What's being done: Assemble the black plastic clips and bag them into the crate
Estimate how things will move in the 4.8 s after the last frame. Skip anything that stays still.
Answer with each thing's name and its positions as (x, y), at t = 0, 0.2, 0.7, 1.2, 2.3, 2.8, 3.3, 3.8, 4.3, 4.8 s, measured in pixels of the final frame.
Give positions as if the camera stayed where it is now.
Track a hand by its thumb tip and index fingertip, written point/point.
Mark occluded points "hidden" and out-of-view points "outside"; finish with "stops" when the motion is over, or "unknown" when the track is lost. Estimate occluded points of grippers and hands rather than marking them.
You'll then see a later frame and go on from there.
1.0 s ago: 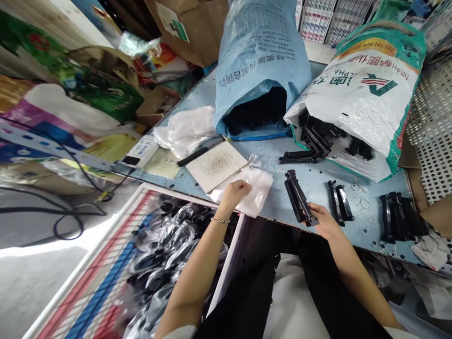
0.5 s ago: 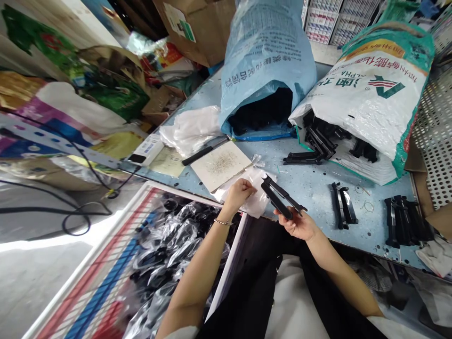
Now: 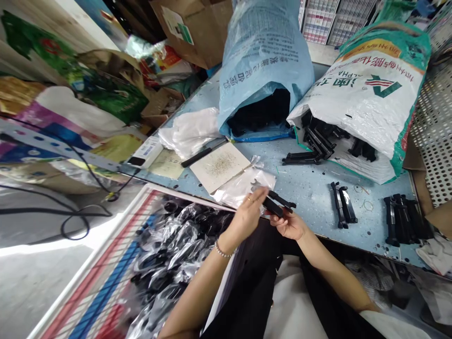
black plastic clip set: (275, 202) (275, 203) (224, 241) (216, 226) hidden hidden hidden hidden hidden hidden
black plastic clip set: (343, 205) (343, 205) (343, 205) (328, 202) (270, 202) (220, 256) hidden hidden hidden hidden
black plastic clip set: (302, 158) (302, 158) (302, 158) (302, 158) (302, 158) (302, 158) (297, 166) (322, 212) (323, 212) (327, 220)
small clear plastic bag: (258, 190) (270, 196) (224, 241) (216, 226) hidden hidden hidden hidden hidden hidden
small clear plastic bag: hidden hidden (250, 191) (250, 191) (260, 192) (220, 255) hidden hidden hidden hidden
left hand: (256, 205)/(269, 190) (271, 224)/(287, 209) (224, 244)/(230, 229) (229, 222)/(227, 229) (259, 212)/(275, 198) (220, 256)/(232, 256) (240, 234)/(240, 232) (322, 210)/(311, 188) (319, 217)/(311, 191) (323, 221)/(313, 195)
right hand: (276, 207)/(270, 211) (279, 209)/(280, 212) (312, 211)/(308, 202) (334, 216)/(330, 210) (275, 211)/(273, 215) (281, 212)/(275, 205) (302, 168)/(300, 168) (329, 203)/(328, 198) (329, 202)/(322, 207) (329, 206)/(325, 211)

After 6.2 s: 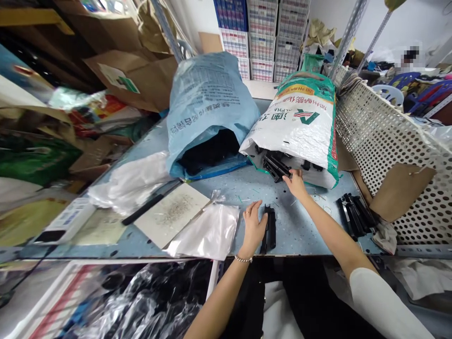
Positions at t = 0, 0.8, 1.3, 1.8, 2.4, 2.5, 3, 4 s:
black plastic clip set: (268, 229) (293, 230) stops
black plastic clip set: (277, 166) (269, 213) (271, 225) (269, 228) stops
black plastic clip set: hidden (268, 175) (268, 175) (268, 175) (266, 170) (267, 168) (284, 216) (280, 228)
left hand: (263, 216)/(262, 203) (268, 198)/(270, 199) (275, 213)/(272, 205) unknown
right hand: (285, 175)/(288, 171) (279, 235)/(279, 227) (285, 211)/(285, 221) (268, 193)/(269, 197) (274, 189)/(272, 189) (281, 191)/(278, 192) (290, 196)/(288, 205) (286, 207)/(289, 222)

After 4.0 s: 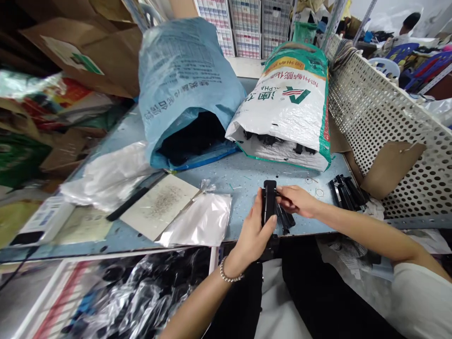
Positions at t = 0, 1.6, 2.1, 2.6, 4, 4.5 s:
black plastic clip set: (269, 211) (238, 202) (251, 211) (271, 205) stops
black plastic clip set: hidden hidden (297, 156) (279, 203) (253, 202) (225, 204)
left hand: (272, 215)/(262, 189) (242, 201)/(242, 195) (248, 203)/(244, 195) (286, 206)/(282, 204) (260, 200)/(258, 200) (227, 200)/(222, 195)
right hand: (276, 190)/(280, 206) (277, 186)/(277, 183) (297, 159)/(293, 168) (291, 196)/(289, 191) (265, 231)/(268, 232) (281, 173)/(280, 176)

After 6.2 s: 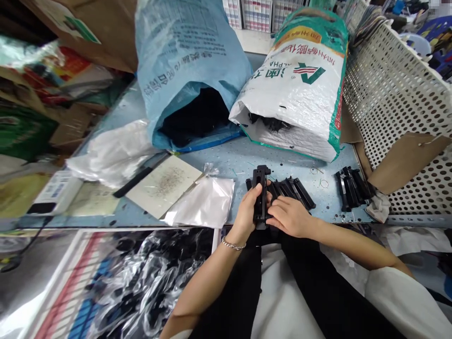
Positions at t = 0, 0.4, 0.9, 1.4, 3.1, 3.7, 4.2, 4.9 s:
black plastic clip set: (250, 186) (250, 186) (250, 186) (250, 186) (246, 203) (233, 184) (230, 210) (228, 211)
black plastic clip set: (261, 196) (249, 203) (235, 230) (228, 183) outside hidden hidden hidden
small clear plastic bag: (206, 202) (206, 202) (206, 202) (205, 201) outside hidden hidden hidden
left hand: (260, 185)/(269, 185) (245, 196)/(257, 197) (228, 214)/(241, 232) (209, 200)/(208, 204) (148, 306)/(154, 305) (217, 201)/(214, 205) (207, 204)/(209, 203) (215, 206)/(205, 206)
right hand: (267, 224)/(269, 218) (260, 221)/(263, 225) (255, 230)/(248, 216) (234, 197)/(232, 200) (240, 191)/(235, 197) (244, 196)/(246, 198) (240, 218)/(236, 223) (243, 218)/(233, 222)

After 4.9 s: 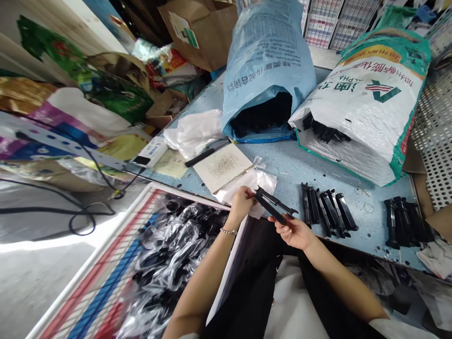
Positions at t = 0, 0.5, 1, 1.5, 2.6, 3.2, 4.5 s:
black plastic clip set: (328, 213) (328, 213) (328, 213) (328, 213) (328, 213) (328, 213) (317, 212)
black plastic clip set: (310, 204) (310, 204) (310, 204) (310, 204) (301, 204) (281, 204) hidden
left hand: (259, 197)/(251, 195) (256, 198)/(250, 197) (248, 199)/(255, 181) (246, 199)/(254, 180) (253, 208)/(254, 206) (255, 188)/(252, 190) unknown
right hand: (282, 217)/(272, 217) (283, 214)/(273, 214) (278, 215)/(269, 215) (277, 216)/(269, 219) (307, 214)/(306, 205) (281, 213)/(276, 215) (324, 220)/(323, 210)

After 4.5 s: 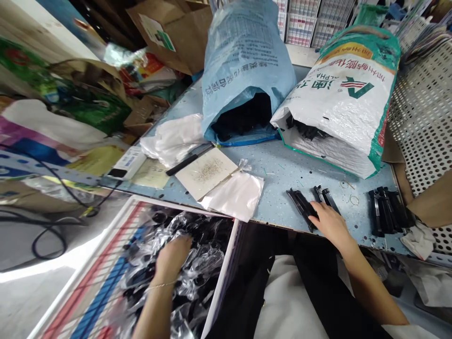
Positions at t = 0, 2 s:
black plastic clip set: (328, 201) (319, 205)
right hand: (312, 216)/(310, 206) (326, 215)/(324, 213)

